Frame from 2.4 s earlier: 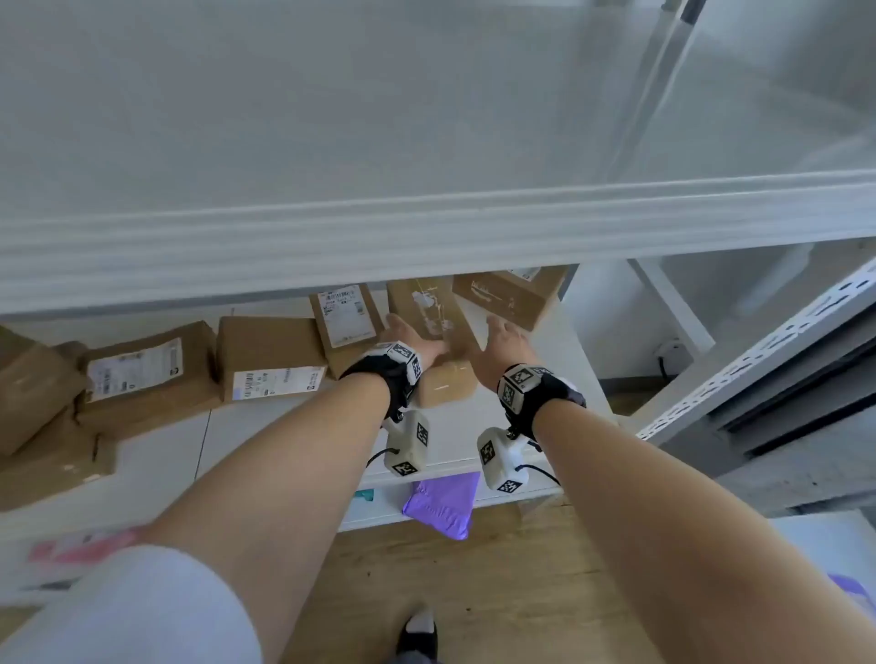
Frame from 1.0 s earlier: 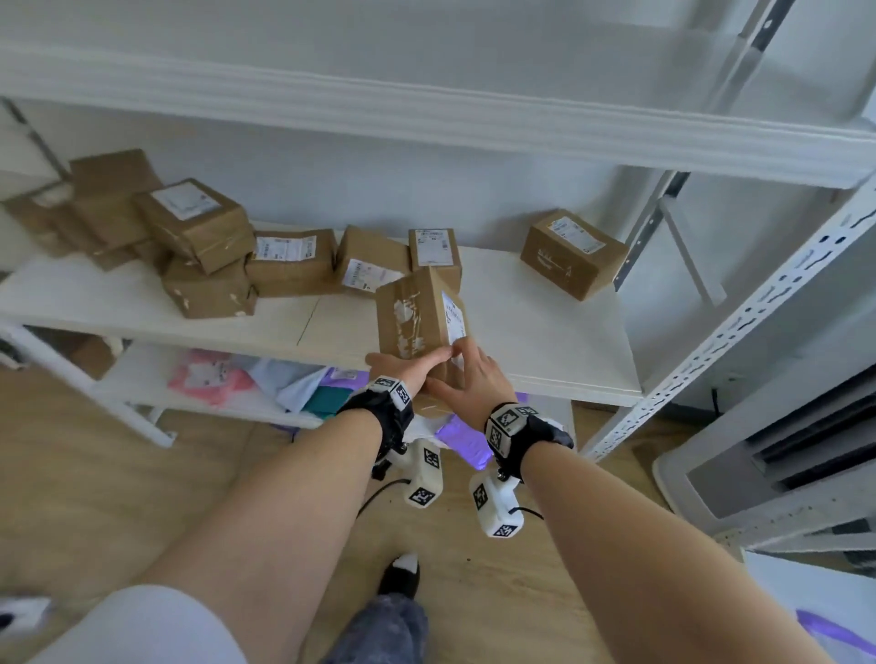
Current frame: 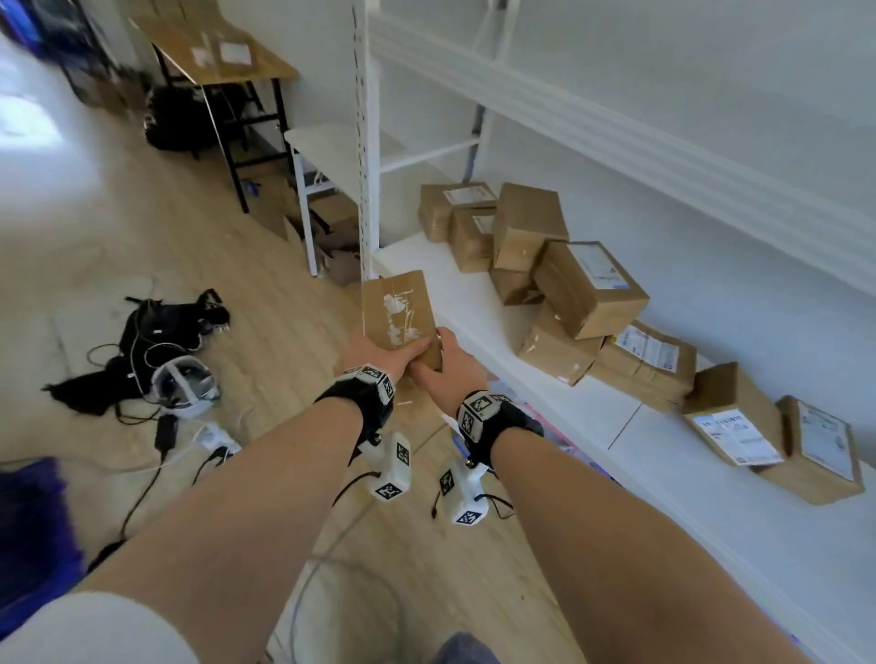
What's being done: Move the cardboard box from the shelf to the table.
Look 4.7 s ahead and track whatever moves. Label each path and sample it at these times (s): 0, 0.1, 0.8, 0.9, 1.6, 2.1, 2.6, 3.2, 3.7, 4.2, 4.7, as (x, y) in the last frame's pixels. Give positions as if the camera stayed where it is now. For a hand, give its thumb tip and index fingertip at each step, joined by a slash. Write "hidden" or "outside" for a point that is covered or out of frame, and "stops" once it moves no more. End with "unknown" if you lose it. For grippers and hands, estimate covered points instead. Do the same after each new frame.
cardboard box with torn label residue: (400, 318) (385, 313) (288, 209) (279, 199) (346, 168) (377, 158) (372, 157) (384, 149) (374, 152) (374, 152) hidden
left hand: (430, 333)/(373, 337) (408, 321)/(360, 327) (294, 167)/(259, 181) (283, 156)/(252, 170) (302, 114)/(295, 121) (344, 105)/(339, 109) (345, 106)/(344, 104) (361, 96)/(365, 87) (382, 115)/(392, 118) (360, 161)/(371, 166) (319, 219)/(335, 226)
right hand: (405, 361)/(431, 331) (390, 347)/(410, 324) (283, 180)/(301, 175) (274, 168)/(294, 161) (297, 116)/(325, 123) (341, 111)/(359, 119) (343, 102)/(359, 111) (361, 105)/(378, 112) (377, 125)/(393, 131) (350, 160)/(364, 168) (317, 223)/(325, 235)

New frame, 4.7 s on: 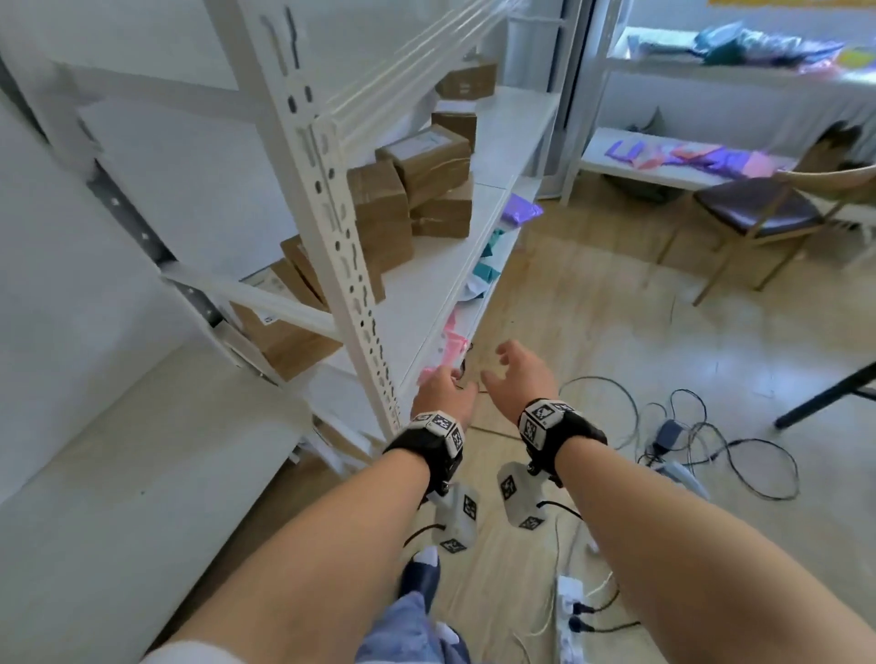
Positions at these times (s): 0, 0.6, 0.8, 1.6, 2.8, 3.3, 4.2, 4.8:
small narrow cardboard box with label: hidden (458, 135) (458, 135) (458, 135) (473, 131) (490, 115) (521, 170) (529, 244)
left hand: (473, 377)/(461, 368) (557, 237)/(545, 234) (570, 196)/(558, 196) (573, 113)/(554, 110) (489, 127)/(460, 128) (512, 128)/(475, 111) (523, 146)/(486, 199) (507, 227)/(491, 279)
right hand: (486, 369)/(496, 354) (576, 244)/(589, 236) (598, 203)/(609, 197) (596, 115)/(595, 103) (485, 129)/(472, 119) (509, 116)/(485, 101) (535, 176)/(497, 161) (545, 249)/(492, 244)

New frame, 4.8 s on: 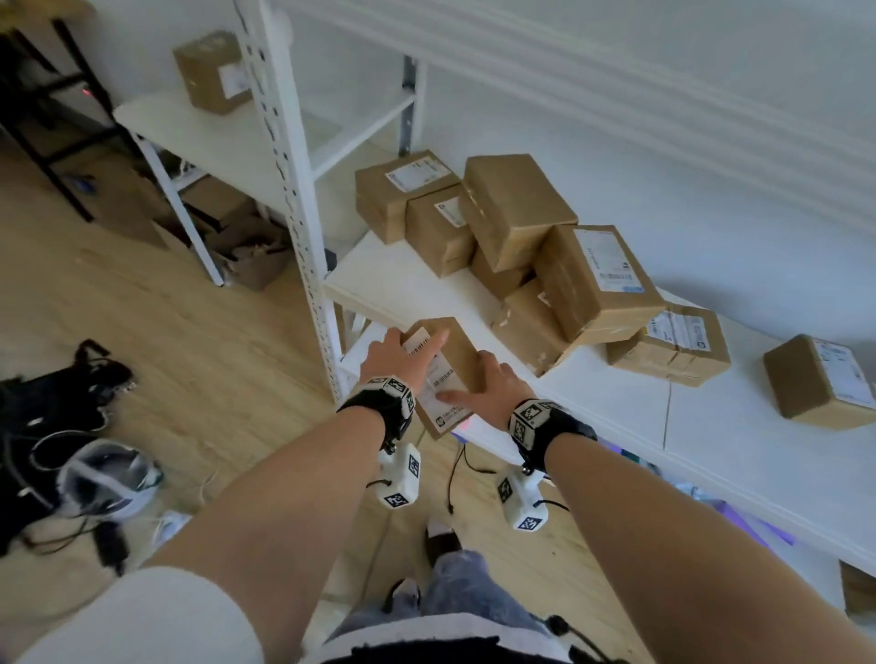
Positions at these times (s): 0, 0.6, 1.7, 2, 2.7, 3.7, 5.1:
small narrow cardboard box with label: (442, 374) (189, 247) (152, 62) (212, 44) (237, 32) (191, 31) hidden
left hand: (448, 328)/(405, 337) (176, 211)/(147, 220) (174, 78)/(151, 80) (224, 63)/(209, 59) (255, 72)/(252, 66) (242, 206)/(273, 196) (623, 510)/(662, 486)
right hand: (431, 394)/(473, 354) (188, 259)/(230, 245) (151, 72)/(209, 102) (210, 55)/(250, 89) (254, 73)/(282, 89) (243, 220)/(273, 228) (612, 533)/(656, 567)

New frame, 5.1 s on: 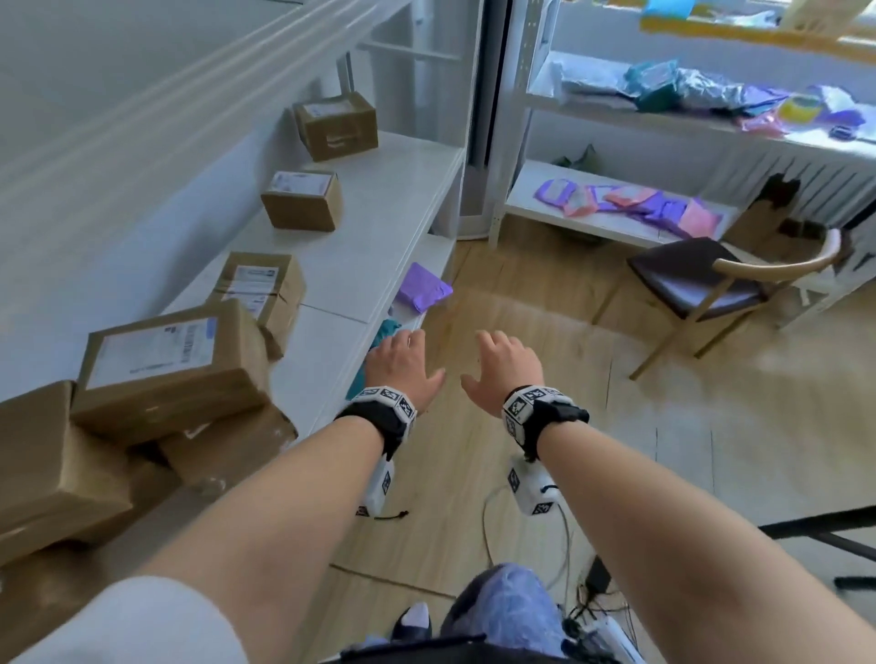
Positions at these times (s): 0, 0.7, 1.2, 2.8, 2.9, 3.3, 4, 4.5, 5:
wide cardboard box with label and white print: (337, 126) (337, 126) (337, 126) (385, 122) (389, 115) (386, 132) (423, 191) (411, 280) (357, 511)
left hand: (443, 365)/(419, 332) (472, 219)/(441, 206) (421, 149)/(391, 140) unknown
right hand: (462, 376)/(480, 348) (484, 218)/(486, 200) (432, 152)/(436, 137) (399, 127)/(395, 106) (403, 134)/(399, 112) (414, 145)/(405, 126) (451, 201)/(425, 178) (433, 281)/(401, 255) (387, 466)/(336, 445)

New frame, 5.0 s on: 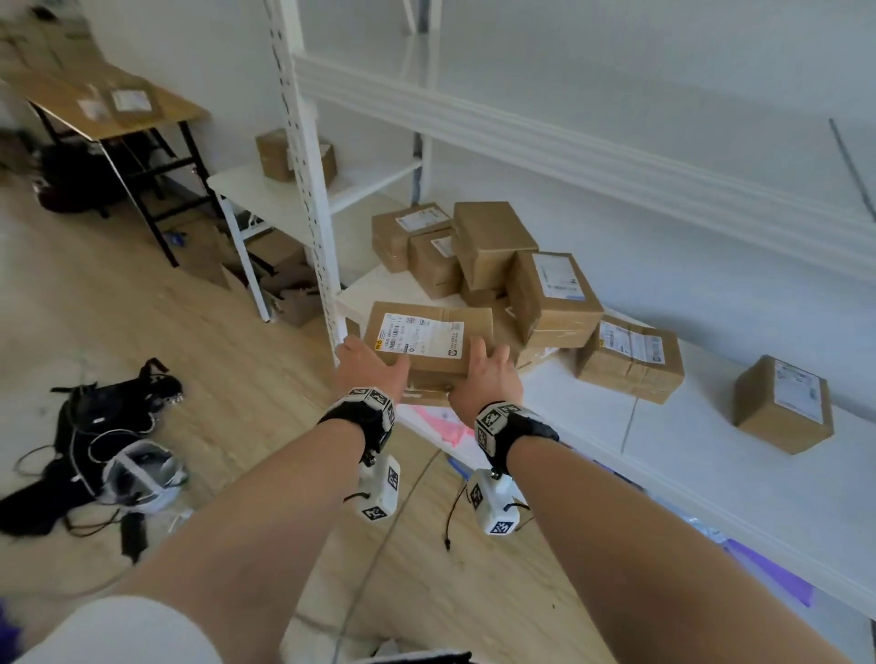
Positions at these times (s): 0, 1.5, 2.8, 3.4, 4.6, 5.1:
wide cardboard box with label and white print: (427, 349) (234, 173) (268, 168) stops
left hand: (402, 354)/(358, 348) (214, 166)/(187, 167) (277, 161)/(264, 148) (271, 199)/(271, 178) (317, 304)/(343, 289) (486, 351)/(515, 324)
right hand: (455, 389)/(474, 351) (246, 189)/(259, 165) (283, 181)/(295, 167) (270, 203)/(282, 190) (334, 325)/(357, 320) (500, 386)/(535, 387)

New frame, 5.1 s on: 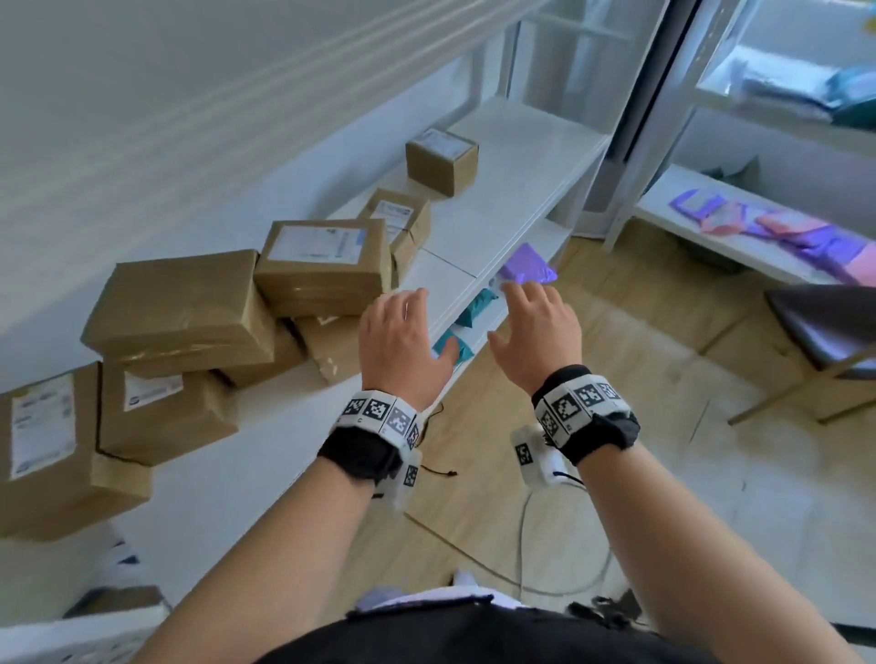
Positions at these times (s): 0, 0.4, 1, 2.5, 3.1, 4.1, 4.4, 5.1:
small cardboard box with large top label: (442, 160) (442, 160) (442, 160) (451, 149) (376, 169) (165, 598) outside outside
left hand: (452, 336)/(422, 295) (497, 232)/(468, 194) (496, 155)/(462, 126) (475, 130)/(456, 119) (439, 168)/(408, 154) (294, 557)/(229, 615) outside unknown
right hand: (495, 332)/(507, 296) (532, 232)/(544, 204) (514, 171)/(523, 119) (479, 129)/(477, 118) (441, 174)/(407, 128) (300, 554)/(192, 522) outside outside

